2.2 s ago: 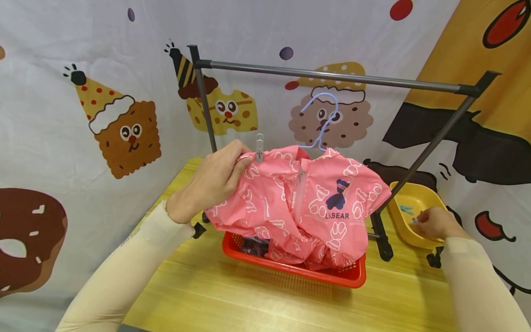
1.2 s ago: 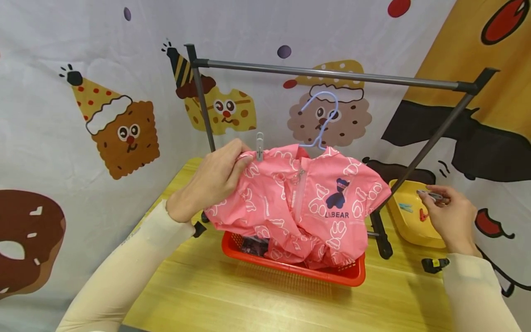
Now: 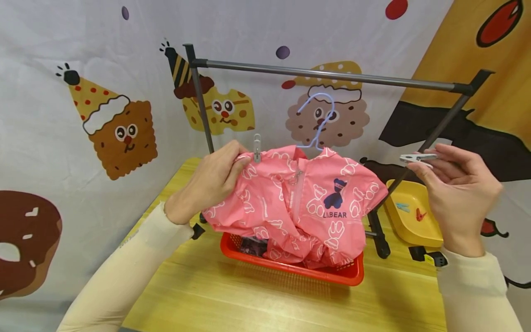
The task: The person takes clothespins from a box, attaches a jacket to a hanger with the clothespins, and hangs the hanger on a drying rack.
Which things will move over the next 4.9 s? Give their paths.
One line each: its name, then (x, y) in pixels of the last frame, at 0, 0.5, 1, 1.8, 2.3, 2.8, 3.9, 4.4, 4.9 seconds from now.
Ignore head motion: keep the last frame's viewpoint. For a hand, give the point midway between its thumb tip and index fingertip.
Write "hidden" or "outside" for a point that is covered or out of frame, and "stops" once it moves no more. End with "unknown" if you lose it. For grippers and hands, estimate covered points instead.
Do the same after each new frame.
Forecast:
gray clothespin: (417, 158) (390, 157) (379, 158) (364, 161) (357, 162) stops
right hand: (430, 154) (403, 153) (391, 155) (378, 157) (369, 157) (366, 157) (364, 161) stops

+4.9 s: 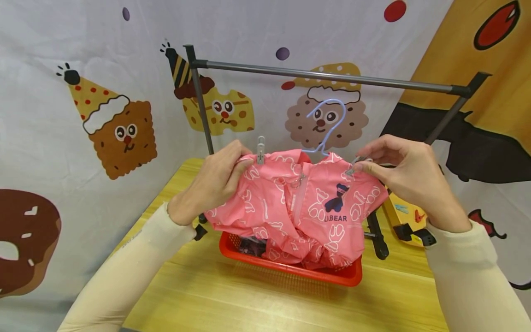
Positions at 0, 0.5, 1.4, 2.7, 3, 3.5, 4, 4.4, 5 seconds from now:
pink jacket on blue hanger: (298, 208) (298, 208) (297, 208) (297, 207) (295, 205) (297, 200) (303, 190) (307, 183) (313, 178)
gray clothespin: (354, 167) (357, 165) (358, 164) (364, 163) (362, 162) (367, 149) (378, 130) (389, 119) (400, 112)
left hand: (254, 162) (254, 162) (253, 162) (256, 159) (252, 157) (253, 151) (240, 145) (236, 141) (241, 145)
right hand: (361, 163) (364, 162) (373, 159) (353, 181) (355, 182) (362, 162) (371, 143) (383, 132) (394, 122)

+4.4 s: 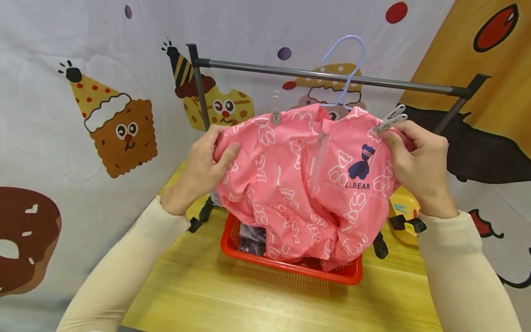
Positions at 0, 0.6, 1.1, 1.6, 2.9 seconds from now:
pink jacket on blue hanger: (309, 182) (315, 177) (320, 169) (322, 161) (330, 154)
gray clothespin: (391, 119) (402, 112) (413, 103) (421, 92) (419, 82)
left hand: (238, 140) (243, 144) (260, 190) (278, 192) (323, 198)
right hand: (384, 131) (395, 122) (405, 112) (411, 100) (411, 90)

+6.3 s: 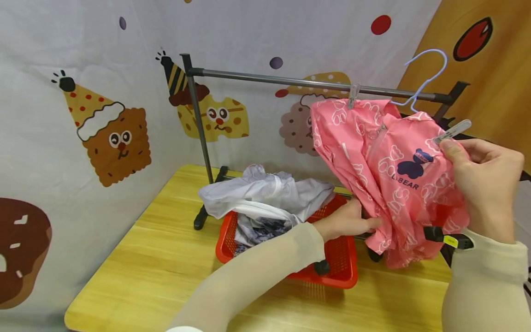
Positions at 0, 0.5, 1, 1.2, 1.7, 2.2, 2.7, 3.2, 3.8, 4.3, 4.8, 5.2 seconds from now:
pink jacket on blue hanger: (385, 175) (389, 188) (385, 188) (384, 189) (377, 190) (368, 191) (366, 194) (361, 195) (358, 193) (359, 193) (357, 193) (350, 188)
gray clothespin: (452, 132) (454, 133) (445, 133) (444, 132) (433, 133) (419, 137) (408, 146) (404, 146) (398, 146) (398, 147) (393, 149) (381, 150)
red plastic basket: (287, 243) (283, 240) (280, 239) (280, 239) (280, 239) (280, 239) (273, 240) (259, 232) stops
gray-white jacket on pink hanger: (265, 203) (265, 203) (265, 203) (265, 203) (265, 203) (265, 203) (256, 206) (244, 202) stops
left hand: (387, 215) (373, 228) (360, 229) (343, 231) (257, 220) (217, 234) (215, 230) (202, 223) stops
right hand: (448, 139) (451, 143) (446, 141) (443, 140) (434, 141) (419, 144) (408, 153) (402, 154) (399, 157) (403, 162) (396, 167) (381, 167)

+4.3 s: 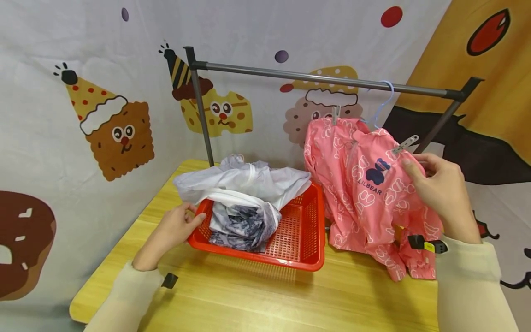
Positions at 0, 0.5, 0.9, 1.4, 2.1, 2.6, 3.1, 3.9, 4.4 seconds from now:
pink jacket on blue hanger: (363, 192) (361, 191) (354, 187) (347, 182) (349, 182) stops
gray clothespin: (406, 145) (401, 147) (387, 148) (373, 147) (378, 147) (379, 147) (384, 146) stops
right hand: (410, 160) (403, 165) (388, 166) (372, 163) (382, 166) (385, 171) (395, 170) (401, 168) (388, 177)

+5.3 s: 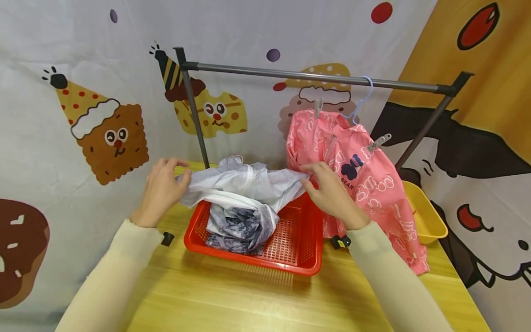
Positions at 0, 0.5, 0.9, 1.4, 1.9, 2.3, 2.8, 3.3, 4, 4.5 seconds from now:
gray-white jacket on pink hanger: (241, 199) (242, 199) (241, 199) (242, 197) (243, 190) (245, 187) (253, 185) (268, 180) (275, 174) (272, 173)
left hand: (188, 169) (193, 176) (200, 181) (199, 180) (192, 168) (187, 159) (186, 156) (203, 152) (224, 129) (215, 121)
right hand: (304, 174) (296, 172) (293, 178) (293, 178) (299, 167) (298, 162) (318, 157) (337, 149) (350, 135) (345, 139)

